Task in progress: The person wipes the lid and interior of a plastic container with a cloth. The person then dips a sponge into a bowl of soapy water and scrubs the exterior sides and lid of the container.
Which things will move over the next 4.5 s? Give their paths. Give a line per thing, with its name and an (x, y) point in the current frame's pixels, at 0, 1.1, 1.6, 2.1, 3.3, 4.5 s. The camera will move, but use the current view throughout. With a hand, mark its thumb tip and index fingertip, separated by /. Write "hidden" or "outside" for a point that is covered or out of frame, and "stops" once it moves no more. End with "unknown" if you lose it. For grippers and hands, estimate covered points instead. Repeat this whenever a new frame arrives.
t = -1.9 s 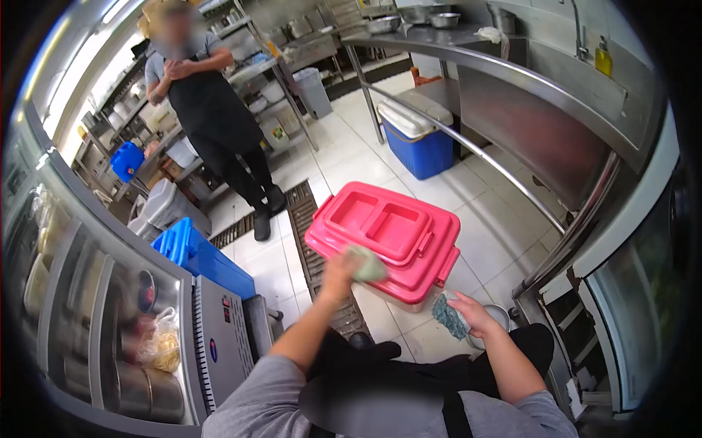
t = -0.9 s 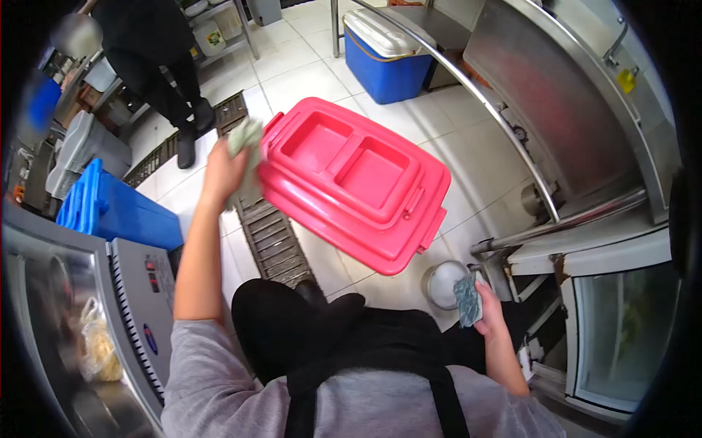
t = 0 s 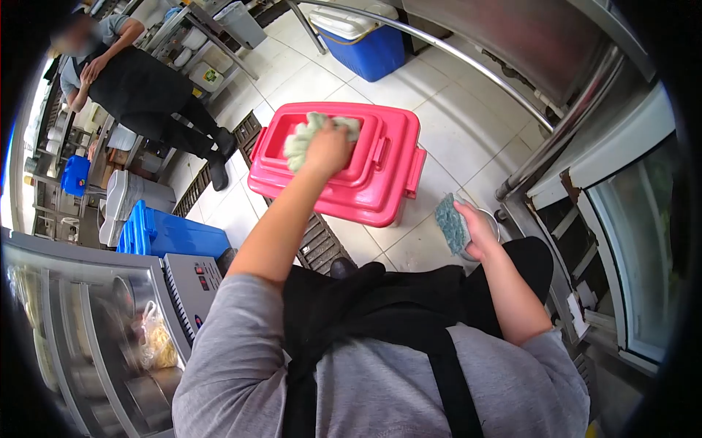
light green cloth: (307, 136) (363, 111) (259, 143) (339, 199) (383, 176) (245, 165)
blue-green scouring sponge: (452, 224) (444, 222) (442, 219) (427, 225) (461, 210) (443, 237)
left hand: (342, 139)/(344, 125) (362, 96)/(352, 92) (255, 145)/(250, 145) (339, 215)/(328, 214) (426, 201)/(427, 198) (245, 159)/(249, 161)
right hand: (457, 199)/(448, 198) (447, 199)/(439, 199) (444, 194)/(436, 197) (427, 198)/(418, 201) (471, 186)/(461, 186) (449, 212)/(441, 214)

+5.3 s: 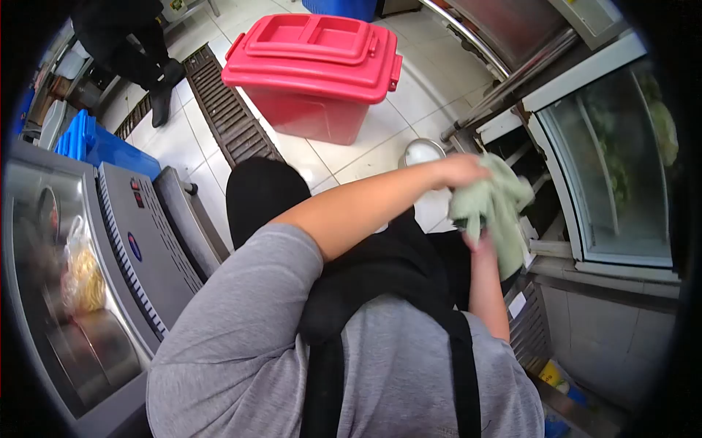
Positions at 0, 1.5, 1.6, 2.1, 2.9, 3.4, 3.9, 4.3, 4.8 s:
red plastic container with lid: (313, 74) (313, 74) (313, 74) (313, 74) (322, 69) (347, 76) (354, 79) (354, 72) (348, 70)
light green cloth: (491, 206) (514, 311) stops
blue-green scouring sponge: hidden (555, 297) (552, 299) (585, 308) (431, 170) (427, 162) (375, 112) (382, 98) (406, 62)
left hand: (489, 173)/(485, 176) (281, 287)/(281, 283) (280, 286)/(283, 284) (450, 283)/(456, 272) (314, 60)/(310, 29) (381, 61)/(367, 30) (366, 74)/(372, 40) (364, 67)/(371, 39) (358, 73)/(367, 35)
right hand: (492, 191)/(475, 183) (569, 296)/(566, 291) (569, 297)/(566, 292) (599, 306)/(597, 297) (429, 171)/(430, 166) (434, 161)/(433, 161) (373, 109)/(385, 100) (377, 100)/(385, 89) (400, 70)/(406, 60)

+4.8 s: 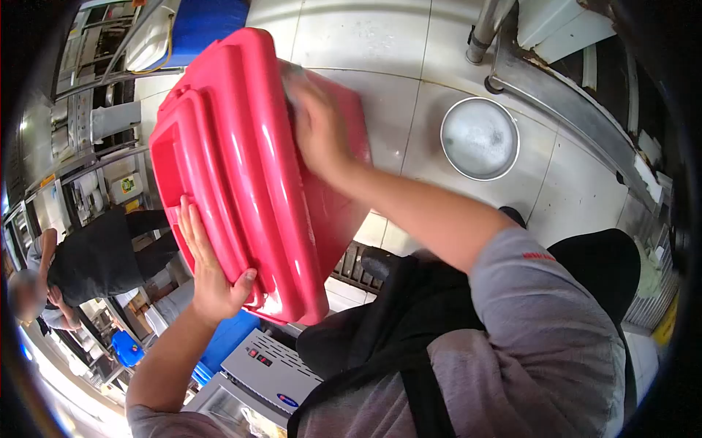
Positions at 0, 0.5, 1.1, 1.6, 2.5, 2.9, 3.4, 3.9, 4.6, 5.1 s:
red plastic container with lid: (261, 175) (255, 176) (254, 206) (249, 202) (247, 198) (242, 194) (245, 199) stops
blue-green scouring sponge: (292, 81) (267, 74) (311, 242) (271, 146) (249, 104) (264, 177) (301, 237) (273, 157) (276, 154) (301, 116)
left hand: (256, 266)/(188, 204) (241, 250)/(186, 190) (209, 257)/(171, 222) (150, 138)/(171, 123) (147, 137)/(165, 120) stops
right hand: (301, 105)/(287, 81) (282, 103)/(263, 85) (320, 269)/(300, 255) (283, 158)/(267, 146) (260, 108)/(244, 99) (274, 200)/(258, 197) (305, 256)/(291, 256) (286, 169)/(269, 152) (286, 162)/(272, 155) (309, 123)/(291, 110)

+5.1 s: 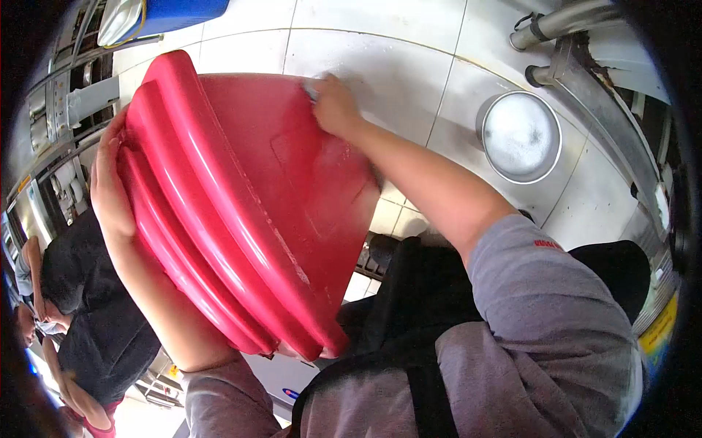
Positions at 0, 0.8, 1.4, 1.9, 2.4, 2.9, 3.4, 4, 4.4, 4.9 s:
red plastic container with lid: (244, 197) (245, 193) (246, 191) (271, 170) (237, 202) (232, 211) stops
blue-green scouring sponge: (314, 89) (301, 229) (324, 267) (349, 281) outside (492, 308) (523, 172) (516, 131) (532, 139) (555, 152)
left hand: (105, 137)/(127, 106) (108, 133)/(128, 106) (110, 129)/(135, 101) (111, 131)/(118, 109) (355, 390)/(325, 406) (346, 398)/(320, 399) outside (271, 363)/(222, 360) (261, 357)/(229, 351) outside/(163, 410)
right hand: (324, 97)/(300, 80) (302, 260)/(286, 248) (313, 262)/(297, 259) (373, 276)/(338, 273) unknown

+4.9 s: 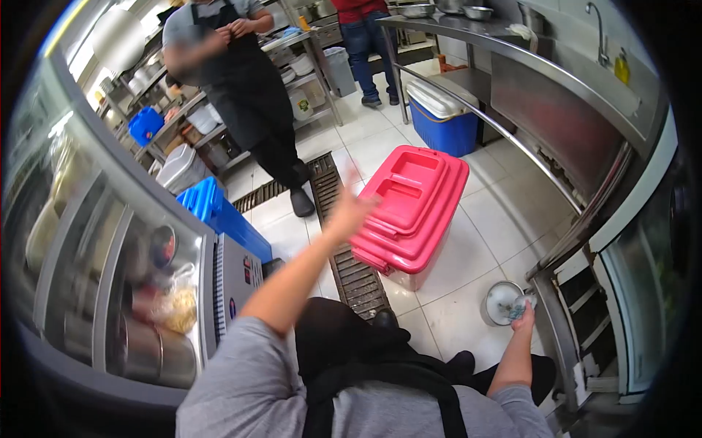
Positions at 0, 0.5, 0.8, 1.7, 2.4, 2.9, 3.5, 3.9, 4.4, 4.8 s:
red plastic container with lid: (410, 212) (410, 212) (410, 212) (416, 215) (414, 228) (412, 233) (407, 226) (409, 226) (408, 227) (407, 234)
blue-green scouring sponge: (518, 309) (518, 300) (533, 280) (500, 291) (521, 296) (478, 267) hidden hidden hidden (469, 305)
left hand: (374, 193)/(359, 167) (190, 112)/(183, 104) (365, 224)/(376, 183) (401, 256)/(408, 214) (431, 256)/(419, 232) (425, 259)/(413, 244) (429, 260)/(422, 236) (429, 259)/(417, 239) (429, 257)/(420, 234) (426, 253)/(408, 230)
right hand: (527, 295)/(521, 294) (528, 287)/(525, 283) (540, 271)/(543, 263) (506, 291)/(503, 284) (528, 286)/(533, 283) (480, 265)/(481, 260) (452, 244)/(451, 236) (453, 234)/(451, 226) (447, 274)/(447, 268) (474, 288)/(473, 281)

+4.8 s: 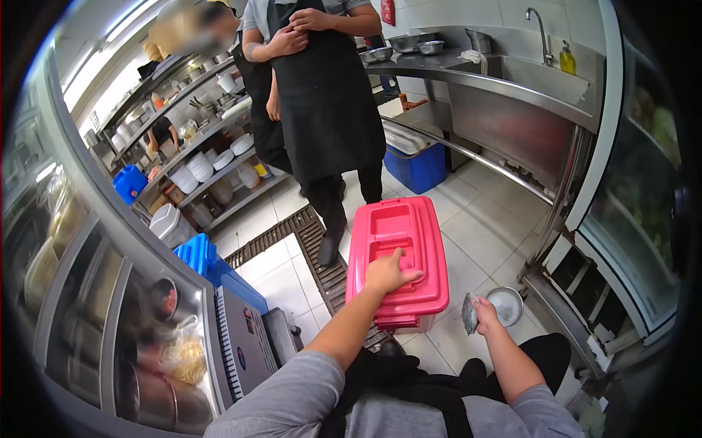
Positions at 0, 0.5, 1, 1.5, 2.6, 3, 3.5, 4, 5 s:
blue-green scouring sponge: (469, 313) (477, 287) (486, 265) (492, 306) (434, 281) (433, 276) (434, 263) (434, 246) (432, 279)
left hand: (421, 271)/(400, 255) (416, 273)/(400, 264) (401, 377)/(399, 344) (425, 264)/(424, 239) (426, 209)/(429, 198) (424, 206)/(424, 196) (424, 208)/(424, 195) (424, 209)/(422, 194) (422, 204)/(419, 192)
right hand: (470, 296)/(468, 291) (486, 269)/(480, 265) (497, 247)/(491, 241) (500, 288)/(497, 282) (437, 281)/(435, 278) (433, 276)/(432, 270) (434, 266)/(433, 260) (435, 249)/(433, 241) (428, 283)/(430, 278)

